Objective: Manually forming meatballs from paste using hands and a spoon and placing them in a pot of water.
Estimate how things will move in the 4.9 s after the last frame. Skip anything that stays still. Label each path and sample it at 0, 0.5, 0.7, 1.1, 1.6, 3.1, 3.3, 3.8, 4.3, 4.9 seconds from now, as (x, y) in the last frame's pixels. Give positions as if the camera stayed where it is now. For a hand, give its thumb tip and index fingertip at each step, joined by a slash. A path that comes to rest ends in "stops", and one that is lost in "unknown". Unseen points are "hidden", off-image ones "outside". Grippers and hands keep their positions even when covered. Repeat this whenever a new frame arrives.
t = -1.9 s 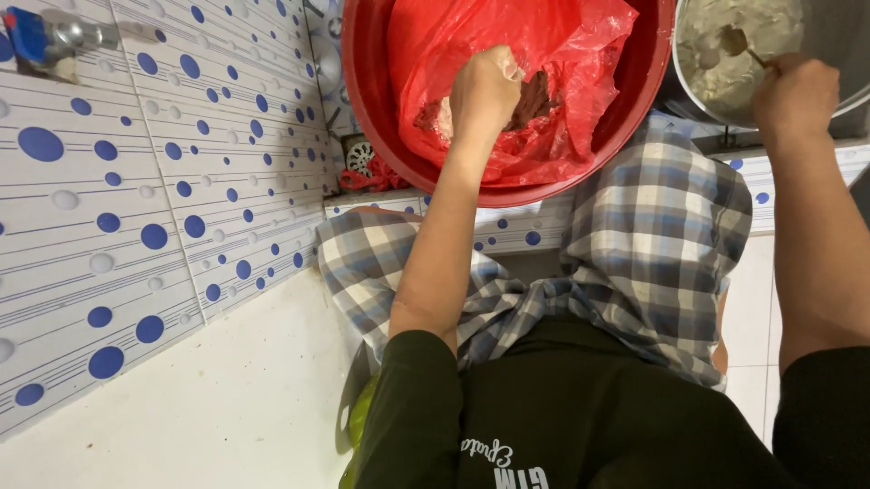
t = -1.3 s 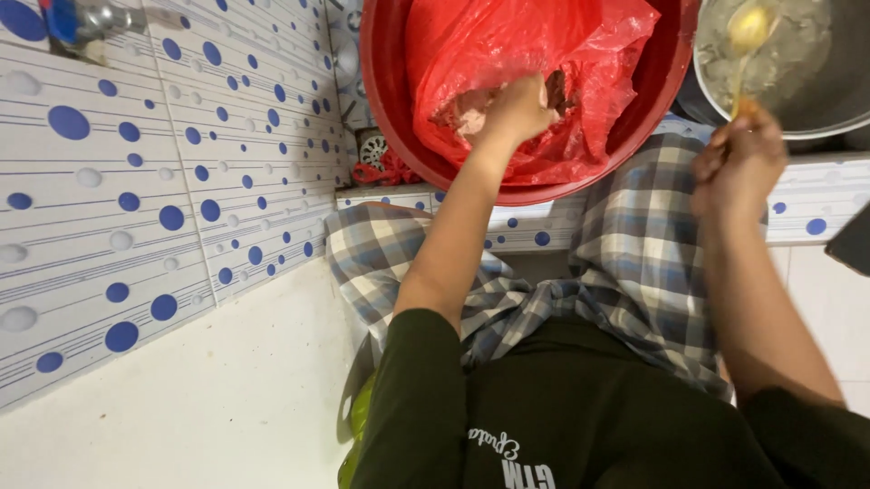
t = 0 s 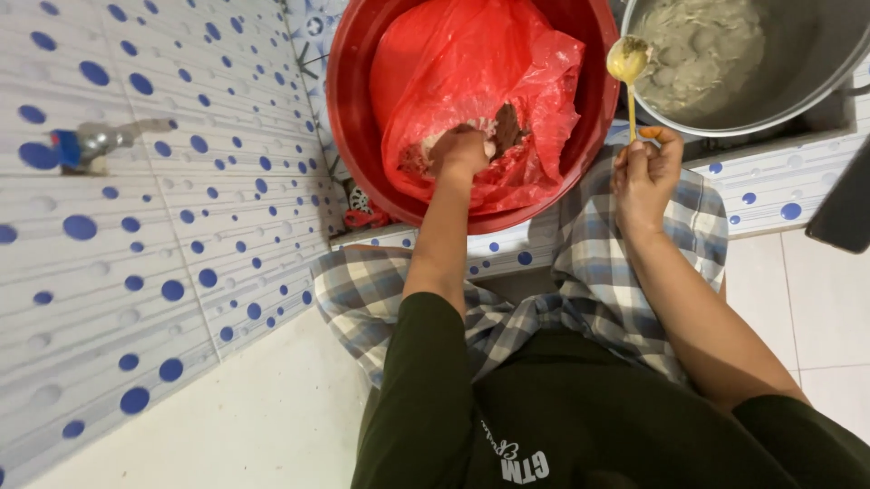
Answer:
gold spoon: (629, 77) (619, 83) (615, 85) (611, 83) (494, 156) (519, 148) (519, 135) (521, 120) stops
lump of meatball paste: hidden (476, 142) (442, 115) (417, 136) (422, 143) (420, 149) (429, 148) (408, 119) (420, 109) (404, 117)
left hand: (480, 163)/(484, 147) (502, 136)/(482, 150) (450, 126)/(443, 132) (368, 112)/(396, 78) (402, 100)/(394, 107) (382, 104)/(409, 127) (416, 98)/(424, 106) (441, 107)/(407, 137) (449, 103)/(439, 94) (423, 109)/(428, 124)
right hand: (640, 140)/(646, 129) (630, 144)/(636, 140) (630, 143)/(633, 139) (628, 142)/(632, 137) (536, 171)/(522, 162) (561, 177)/(550, 167) (558, 167)/(551, 154) (556, 155)/(548, 143) stops

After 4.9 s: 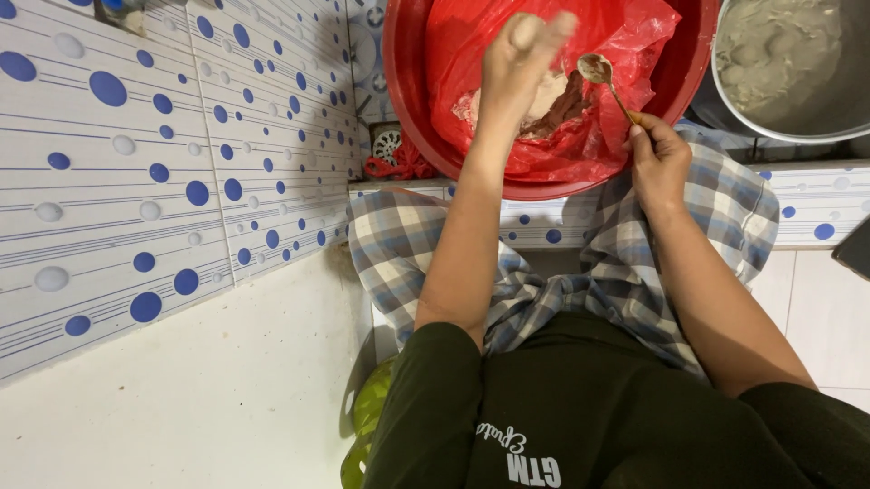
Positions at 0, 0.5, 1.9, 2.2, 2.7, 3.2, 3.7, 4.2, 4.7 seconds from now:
gold spoon: (608, 82) (609, 82) (590, 24) (586, 48) (714, 48) (784, 61) (795, 52) (750, 69) (759, 55)
lump of meatball paste: (526, 34) (536, 41) (539, 37) (554, 43) (686, 27) (762, 59) hidden hidden hidden
left hand: (562, 24)/(542, 51) (585, 49)/(567, 26) (593, 43)/(555, 61) (580, 54)/(569, 51) (545, 69)/(553, 65) (539, 67)/(545, 76) (542, 66)/(543, 77) (567, 122)/(567, 115) (533, 108)/(544, 106)
right hand: (637, 127)/(629, 113) (638, 127)/(630, 113) (656, 78)/(634, 58) (635, 94)/(619, 81) (755, 101)/(753, 93) (814, 83)/(806, 79) (831, 77)/(820, 67) (740, 131)/(727, 135) (746, 122)/(730, 120)

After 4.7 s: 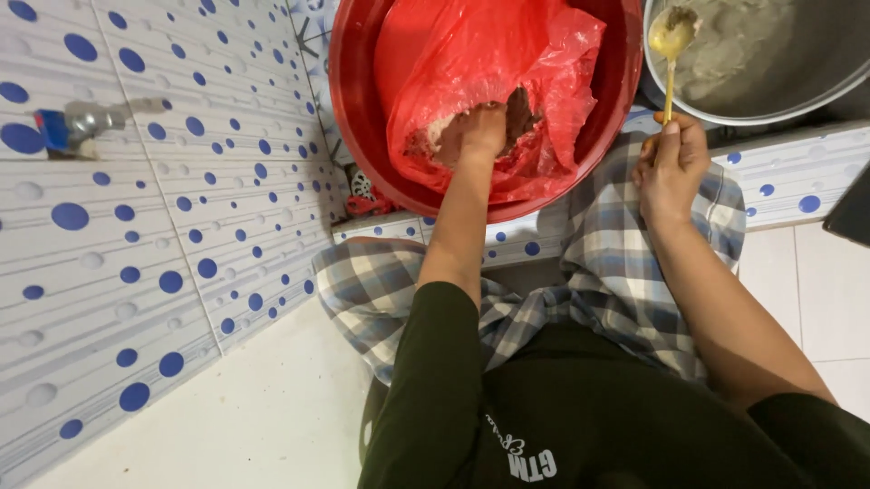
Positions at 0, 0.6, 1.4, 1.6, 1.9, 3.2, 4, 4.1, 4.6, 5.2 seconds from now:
gold spoon: (672, 56) (675, 52) (659, 65) (654, 65) (531, 109) (507, 16) (519, 126) (520, 138) (559, 119) (560, 115)
red plastic bag of paste: (489, 90) (489, 90) (489, 90) (489, 90) (489, 90) (471, 102) (444, 133) stops
lump of meatball paste: hidden hidden (451, 114) (440, 115) (429, 127) (428, 156) (430, 146) (443, 144) (426, 107) (449, 96)
left hand: (489, 126)/(501, 121) (492, 137)/(494, 130) (388, 77)/(445, 91) (390, 79)/(419, 106) (404, 92)/(402, 95) (423, 111)/(397, 117) (396, 87)/(420, 118) (423, 84)/(424, 77) (468, 94)/(415, 127) (489, 91)/(476, 78)
right hand: (674, 122)/(659, 122) (680, 120)/(663, 113) (665, 126)/(652, 121) (661, 126)/(646, 122) (582, 129)/(577, 123) (588, 9)/(578, 18) (549, 184)/(520, 152) (578, 176)/(562, 168) (599, 159)/(590, 153) (598, 154)/(587, 150)

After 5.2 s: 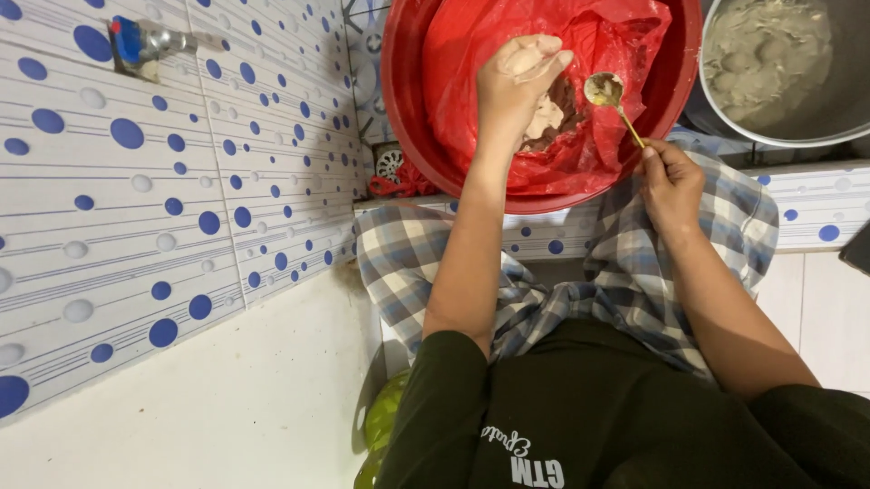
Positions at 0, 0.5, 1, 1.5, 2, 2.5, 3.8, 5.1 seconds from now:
gold spoon: (616, 105) (617, 104) (617, 104) (618, 105) (617, 103) (616, 105) (571, 72) (783, 63)
lump of meatball paste: (525, 61) (524, 52) (525, 61) (529, 60) (529, 53) (542, 68) (547, 69) hidden
left hand: (569, 59)/(556, 46) (571, 58)/(550, 59) (574, 60)/(559, 46) (554, 46)/(549, 65) (576, 55)/(556, 49) (548, 36)/(555, 68) (543, 77)/(547, 88) (524, 91)/(532, 93)
right hand: (649, 148)/(638, 143) (649, 147)/(639, 145) (648, 147)/(637, 144) (650, 148)/(639, 143) (649, 148)/(639, 144) (649, 148)/(638, 146) (625, 110)/(613, 101) (812, 86)/(812, 95)

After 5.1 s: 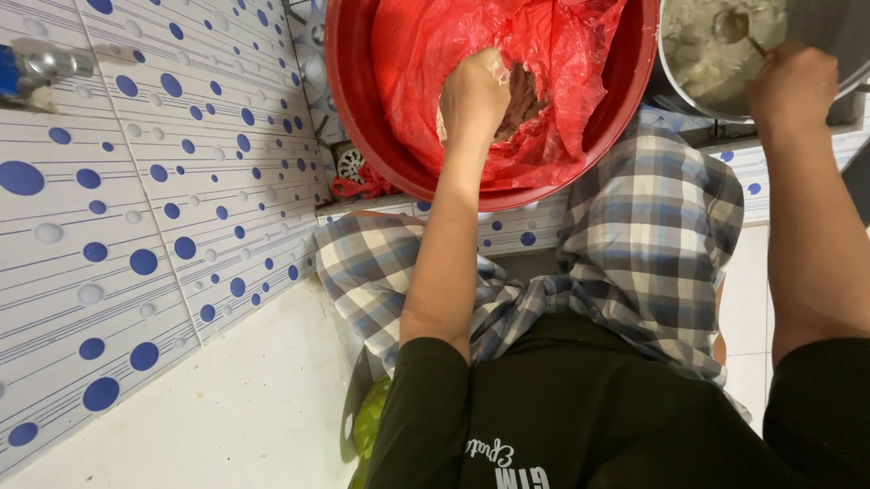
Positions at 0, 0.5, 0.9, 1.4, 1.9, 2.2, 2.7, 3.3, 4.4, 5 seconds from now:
gold spoon: (744, 37) (757, 40) (682, 62) (672, 57) (666, 61) stops
lump of meatball paste: hidden hidden hidden hidden hidden (527, 109) (452, 83) (471, 101) (469, 66) (479, 62)
left hand: (483, 86)/(492, 89) (519, 98)/(505, 102) (501, 118)/(508, 103) (488, 127)/(491, 119) (496, 124)/(495, 110) (556, 115)/(507, 105) (359, 71)/(413, 20) (487, 52)/(449, 81) (522, 62)/(491, 84) (532, 68)/(507, 43)
right hand: (773, 60)/(773, 69) (748, 95)/(742, 89) (679, 128)/(670, 131) (677, 124)/(664, 121) (672, 128)/(658, 124) (670, 128)/(660, 132) stops

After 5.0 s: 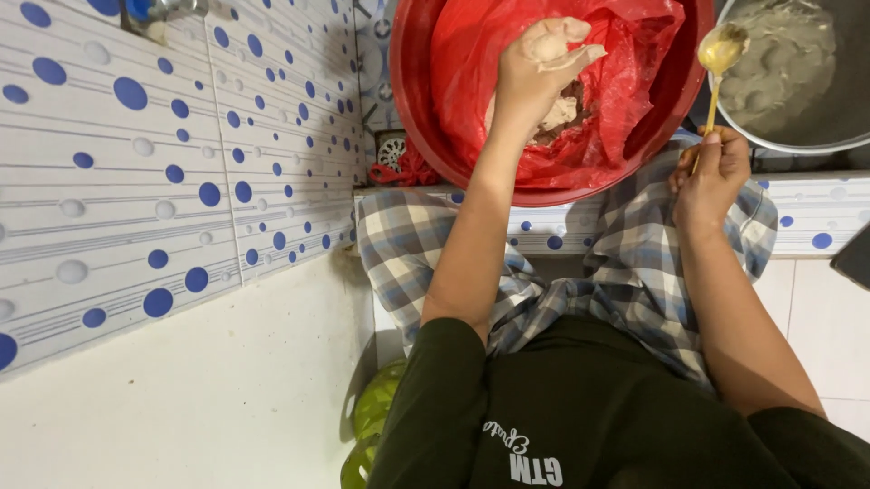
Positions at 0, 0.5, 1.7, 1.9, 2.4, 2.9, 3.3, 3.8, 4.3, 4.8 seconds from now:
gold spoon: (718, 71) (716, 70) (583, 65) (592, 85) (789, 61) (809, 62) (793, 86) (788, 63) (722, 79) (713, 77)
lump of meatball paste: (546, 45) (546, 64) (557, 64) (563, 75) (766, 50) hidden hidden hidden hidden hidden
lump of meatball paste: hidden hidden hidden hidden hidden hidden hidden (564, 110) (545, 61) (509, 75)
left hand: (598, 54)/(576, 30) (555, 31)/(562, 64) (565, 70)/(562, 79) (555, 82)/(560, 78) (514, 104)/(523, 103) (498, 119)/(499, 117) (497, 134)/(496, 126) (563, 119)/(556, 118) (538, 36)/(545, 29) (522, 26)/(500, 35)
right hand: (715, 131)/(704, 135) (719, 131)/(711, 138) (635, 106)/(627, 106) (641, 111)/(638, 123) (827, 95)/(811, 89) (834, 82)/(836, 89) (828, 104)/(829, 126) (796, 127)/(801, 125) (727, 140)/(718, 143) (720, 135)/(710, 137)

